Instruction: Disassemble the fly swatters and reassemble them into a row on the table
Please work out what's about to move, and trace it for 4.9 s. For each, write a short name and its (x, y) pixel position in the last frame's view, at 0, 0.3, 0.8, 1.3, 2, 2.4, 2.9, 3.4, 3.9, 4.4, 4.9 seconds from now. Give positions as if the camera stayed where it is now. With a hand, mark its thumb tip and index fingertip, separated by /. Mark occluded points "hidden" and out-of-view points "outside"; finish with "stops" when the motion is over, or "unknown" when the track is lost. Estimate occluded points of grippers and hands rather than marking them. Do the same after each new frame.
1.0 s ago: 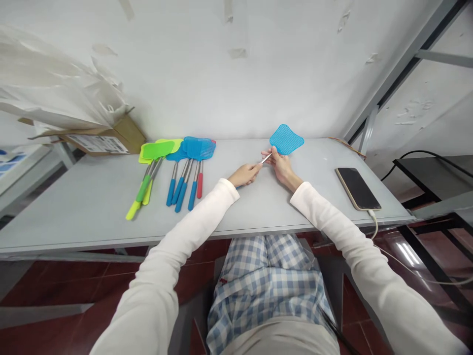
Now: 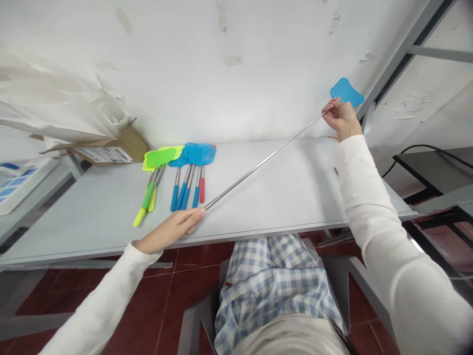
blue telescopic fly swatter: (266, 159) (265, 160) (255, 159) (255, 165) (271, 158) (266, 161) (262, 161) (241, 169) (151, 173) stops
left hand: (207, 211)/(190, 226) (204, 215)/(186, 229) (210, 207)/(195, 222) (239, 191)/(229, 209) (263, 179)/(255, 197) (265, 170)/(260, 188) (261, 170)/(261, 188) (239, 186)/(241, 190) (149, 189)/(152, 195) (168, 183)/(163, 180) (198, 193)/(198, 190)
right hand: (333, 105)/(337, 98) (334, 106)/(338, 96) (307, 107)/(299, 118) (272, 137)/(264, 155) (285, 123)/(272, 138) (273, 135)/(260, 152) (260, 132)/(256, 155) (245, 140)/(239, 161) (225, 175)/(227, 183) (256, 176)/(257, 183) (256, 177)/(257, 183)

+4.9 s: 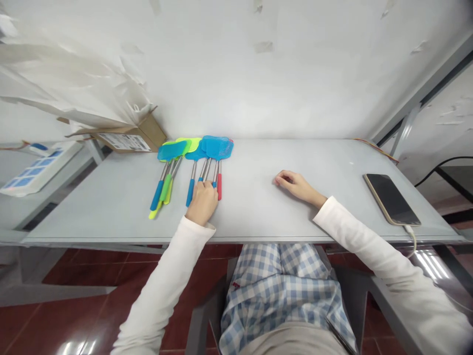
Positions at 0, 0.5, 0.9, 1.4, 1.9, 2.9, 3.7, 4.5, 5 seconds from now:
blue telescopic fly swatter: (216, 171) (235, 156) (300, 165) (293, 163) (280, 159) (283, 165) (284, 166) (279, 167) (279, 167)
left hand: (214, 189)/(214, 186) (228, 186)/(226, 181) (288, 189)/(286, 186) (289, 171)/(287, 178) (248, 183)/(238, 191) (251, 187)/(240, 197) stops
right hand: (276, 179)/(276, 185) (278, 181)/(273, 183) (318, 140)/(297, 150) (304, 143)/(301, 151) (343, 140)/(340, 143) (322, 136)/(312, 138) (321, 138)/(311, 141) (312, 138)/(297, 144) (306, 142)/(298, 148)

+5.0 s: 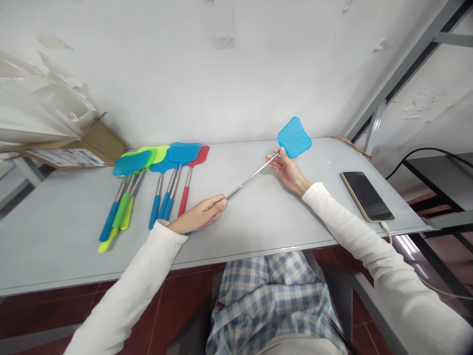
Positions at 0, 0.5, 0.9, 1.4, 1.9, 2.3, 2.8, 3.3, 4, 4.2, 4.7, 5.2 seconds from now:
blue telescopic fly swatter: (255, 174) (255, 172) (257, 173) (269, 167) (275, 171) (273, 169) (275, 170) (263, 169) (258, 178) (262, 178) (266, 179) (284, 173)
left hand: (228, 201)/(218, 212) (230, 199)/(219, 211) (230, 200)/(218, 213) (232, 199)/(220, 212) (241, 194)/(229, 203) (239, 193)/(228, 203) (239, 195)/(228, 205) (232, 204)/(222, 221) (256, 184)/(250, 203) (261, 183)/(254, 201) (264, 182)/(257, 200) (245, 218)/(232, 236)
right hand: (280, 145)/(274, 152) (280, 139)/(271, 149) (286, 133)/(284, 149) (313, 123)/(309, 136) (320, 133)/(303, 137) (321, 138)/(312, 140) (320, 131)/(314, 140) (309, 112)/(298, 127) (270, 155)/(263, 171) (269, 161)/(259, 178) (273, 149)/(272, 165) (331, 116)/(337, 117)

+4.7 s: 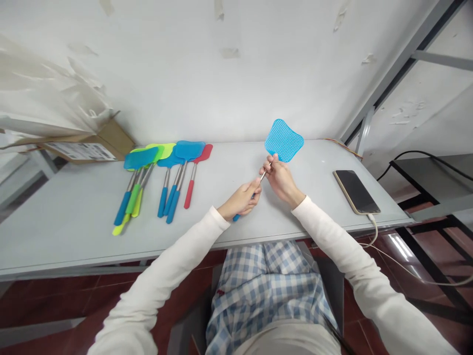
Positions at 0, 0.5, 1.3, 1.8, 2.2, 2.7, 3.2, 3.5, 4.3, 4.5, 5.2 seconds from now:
blue telescopic fly swatter: (265, 173) (281, 169) (271, 166) (273, 161) (276, 162) (270, 164) (267, 170) (258, 169) (117, 177) (121, 181) (90, 199)
left hand: (263, 176)/(257, 192) (246, 205)/(233, 222) (226, 212)/(213, 233) (221, 202)/(211, 218) (232, 197)/(219, 212) (253, 183)/(243, 198) (261, 174)/(254, 189) (255, 178)/(255, 187) (108, 190)/(113, 187) (121, 196)/(123, 194) (126, 191)/(111, 186)
right hand: (271, 147)/(270, 161) (324, 119)/(329, 120) (319, 110)/(327, 105) (338, 108)/(335, 108) (330, 120)/(323, 119) (296, 133)/(286, 145) (280, 149)/(269, 163) (267, 151)/(257, 160) (248, 184)/(246, 193) (247, 184)/(246, 194) (250, 182)/(250, 191)

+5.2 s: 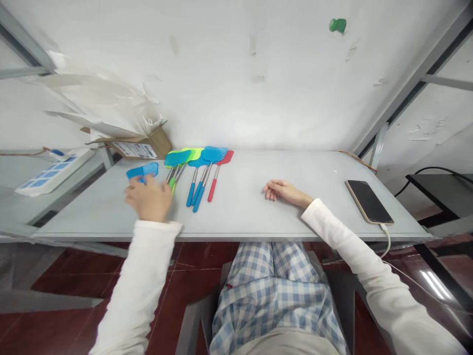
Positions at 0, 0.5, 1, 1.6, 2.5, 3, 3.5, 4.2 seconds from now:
blue telescopic fly swatter: (207, 175) (207, 175) (207, 175) (208, 175) (276, 165) (298, 166) (291, 169) (286, 169)
left hand: (167, 182)/(156, 177) (152, 203)/(147, 202) (141, 194)/(133, 191) (205, 186)/(199, 181) (261, 183)/(258, 180) (291, 182)/(288, 184) (283, 179)/(279, 186) (281, 177)/(281, 183)
right hand: (265, 183)/(264, 192) (266, 184)/(264, 192) (265, 184)/(264, 193) (265, 183)/(263, 191) (278, 165)/(275, 162) (312, 149)/(304, 152) (301, 155)/(297, 158) (294, 152)/(291, 160)

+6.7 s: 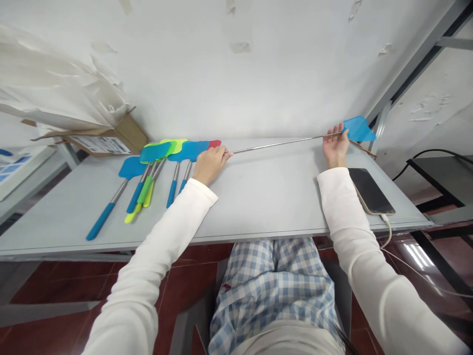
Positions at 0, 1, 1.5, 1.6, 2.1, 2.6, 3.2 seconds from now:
blue telescopic fly swatter: (281, 143) (272, 146) (266, 152) (268, 146) (263, 147) (258, 152) (255, 153)
left hand: (231, 155)/(226, 156) (216, 150)/(212, 160) unknown
right hand: (349, 128)/(340, 125) (342, 128)/(333, 125) (295, 135)/(286, 138) (292, 134)/(283, 138) (312, 129)/(301, 132) (282, 136)/(271, 146) (265, 134)/(255, 146)

